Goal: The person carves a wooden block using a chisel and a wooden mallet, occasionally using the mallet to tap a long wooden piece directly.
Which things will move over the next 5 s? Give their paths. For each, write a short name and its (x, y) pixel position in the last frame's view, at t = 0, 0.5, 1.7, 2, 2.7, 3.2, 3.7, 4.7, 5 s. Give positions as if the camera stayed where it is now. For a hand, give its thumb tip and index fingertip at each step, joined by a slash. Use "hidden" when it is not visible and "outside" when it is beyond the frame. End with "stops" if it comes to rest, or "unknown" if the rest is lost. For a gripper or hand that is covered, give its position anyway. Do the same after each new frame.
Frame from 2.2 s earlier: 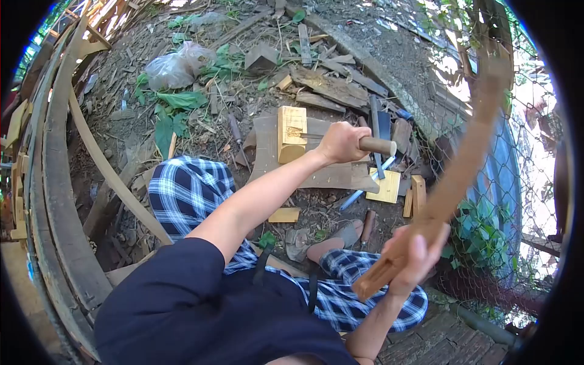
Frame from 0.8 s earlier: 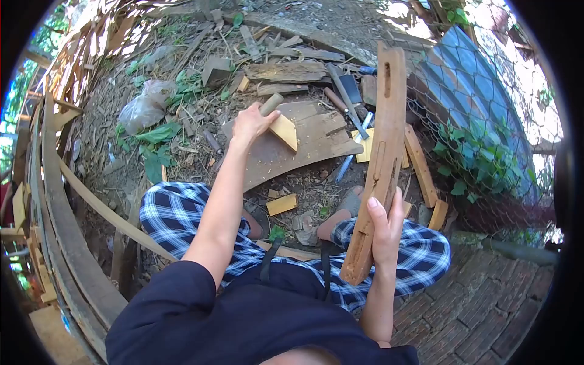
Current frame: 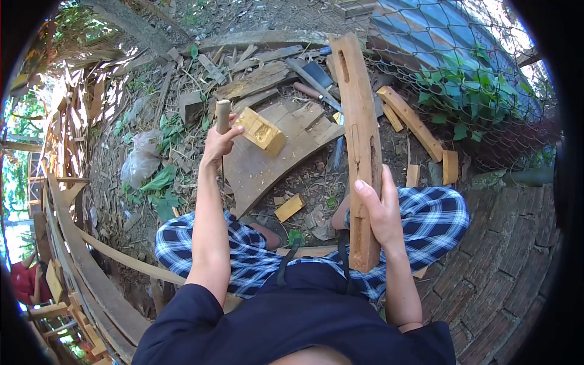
wooden-handled chisel: (222, 137) (205, 114) (203, 141) (204, 141) (211, 148) (217, 154) (223, 145) (229, 133) (208, 134)
long slotted wooden beam used as a mallet: (363, 151) (354, 146) (337, 144) (329, 148) (167, 190) (216, 193) (206, 197) (228, 168) (253, 144)
left hand: (243, 127)/(235, 116) (216, 111)/(216, 112) (179, 124)/(193, 131) (190, 128)/(202, 135) (220, 134)/(219, 132) (205, 136)/(216, 144) (213, 125)/(223, 135) (220, 112)/(229, 124) (216, 111)/(227, 124)
right hand: (359, 183)/(363, 166) (352, 179)/(356, 162) (337, 175)/(341, 163) (328, 180)/(334, 167) (237, 225)/(221, 169) (259, 214)/(252, 177) (251, 223)/(242, 184) (276, 200)/(275, 156) (288, 196)/(299, 155)

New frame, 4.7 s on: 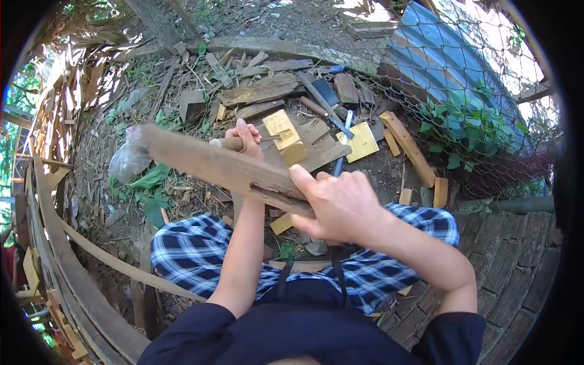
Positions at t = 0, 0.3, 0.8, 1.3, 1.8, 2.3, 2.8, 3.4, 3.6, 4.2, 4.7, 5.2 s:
wooden-handled chisel: (246, 141) (222, 138) (217, 117) (279, 158) (220, 114) (229, 107) (239, 101) (237, 104) (236, 105) (247, 101) (240, 102) (243, 105)
long slotted wooden beam used as a mallet: (251, 179) (284, 158) (303, 179) (305, 182) (299, 181) (299, 179) (299, 179) (299, 179) (299, 179) (299, 178) (299, 178) (310, 176)
yellow carved wooden block: (285, 137) (285, 137) (249, 151) (258, 153) stops
left hand: (240, 118)/(248, 132) (234, 115)/(243, 131) (211, 94)/(218, 112) (311, 149)/(291, 154) (214, 83)/(217, 96) (231, 78)/(229, 90) (248, 72)/(243, 83) (245, 76)/(241, 86) (243, 77)/(240, 87) (258, 75)/(251, 82) (249, 75)/(244, 85) (253, 80)/(246, 86)
right hand: (298, 217)/(301, 173) (316, 215)/(328, 175) (311, 201)/(323, 188) (307, 200)/(322, 183) (302, 201)/(318, 188) (303, 203)/(321, 189) unknown

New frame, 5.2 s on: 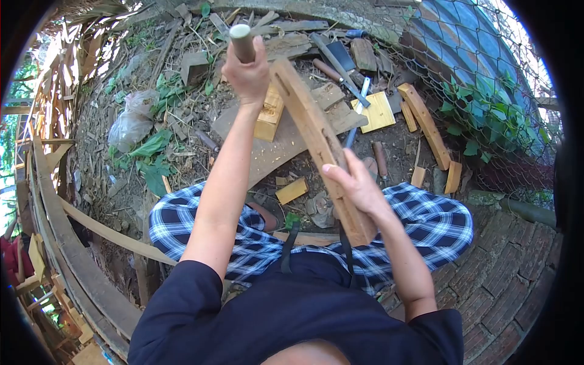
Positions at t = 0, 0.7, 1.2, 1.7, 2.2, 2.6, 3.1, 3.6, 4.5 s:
wooden-handled chisel: (249, 66) (252, 70) (253, 71) (233, 65) (230, 80) (225, 83) (233, 82) (241, 76) (259, 85)
long slotted wooden beam used as a mallet: (324, 148) (364, 77) (312, 84) (311, 147) (306, 149) (307, 151) (307, 151) (316, 155) (311, 88)
left hand: (261, 38)/(253, 44) (264, 44)/(257, 46) (267, 47)/(259, 46) (236, 38)/(236, 48) (229, 48)/(226, 58) (220, 50)/(222, 65) (229, 52)/(232, 65) (242, 45)/(240, 57) (274, 57)/(265, 57)
right hand: (326, 166)/(333, 154) (336, 27)/(341, 18) (311, 112)/(333, 74) (310, 163)/(324, 151) (310, 178)/(329, 161) (310, 178)/(328, 163) (310, 178)/(329, 162) (319, 163)/(317, 156) (312, 119)/(332, 83)

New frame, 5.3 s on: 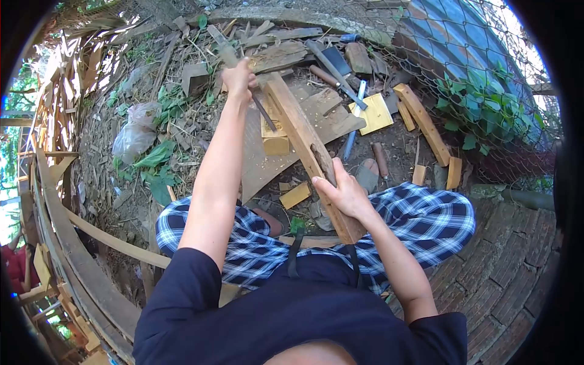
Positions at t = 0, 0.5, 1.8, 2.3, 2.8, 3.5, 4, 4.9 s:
wooden-handled chisel: (242, 78) (232, 86) (261, 90) (271, 87) (258, 76) (262, 148) (243, 107) (241, 70)
long slotted wooden beam used as a mallet: (312, 153) (310, 154) (317, 90) (342, 98) (317, 158) (318, 159) (325, 165) (322, 160)
yellow carved wooden block: (274, 130) (274, 130) (274, 130) (274, 130) (274, 130) (288, 148) (272, 117) (276, 116)
left hand: (247, 57)/(244, 64) (226, 53)/(226, 65) (272, 63)/(264, 61) (284, 61)/(275, 59) (267, 48)/(262, 55) (287, 142)/(261, 131) (267, 103)/(250, 96) (245, 37)/(244, 50)
right hand: (315, 180)/(330, 166) (313, 179)/(328, 164) (327, 115)/(342, 91) (338, 108)/(343, 94) (317, 174)/(325, 162) (320, 166)/(322, 159) (326, 178)/(326, 167) (325, 172)/(326, 165)

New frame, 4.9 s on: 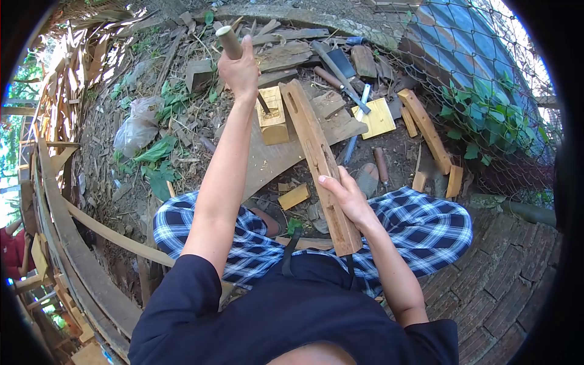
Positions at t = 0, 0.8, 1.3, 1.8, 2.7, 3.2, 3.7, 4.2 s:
wooden-handled chisel: (244, 69) (239, 75) (224, 88) (225, 94) (246, 91) (241, 92) (256, 96) (226, 95)
long slotted wooden beam used as a mallet: (321, 164) (322, 162) (321, 164) (323, 165) (310, 73) (241, 76) (276, 102) (312, 144)
left hand: (249, 37)/(247, 50) (246, 43)/(237, 52) (216, 59)/(211, 72) (214, 65)/(211, 78) (249, 65)/(233, 69) (241, 73)/(227, 70) (261, 71)/(240, 60) (225, 68)/(219, 80)
right hand: (323, 177)/(325, 169) (324, 176)/(325, 169) (323, 177)/(326, 170) (325, 178)/(328, 170) (313, 158)/(339, 69) (269, 143)/(294, 76) (294, 138)/(311, 94) (315, 170)/(332, 156)

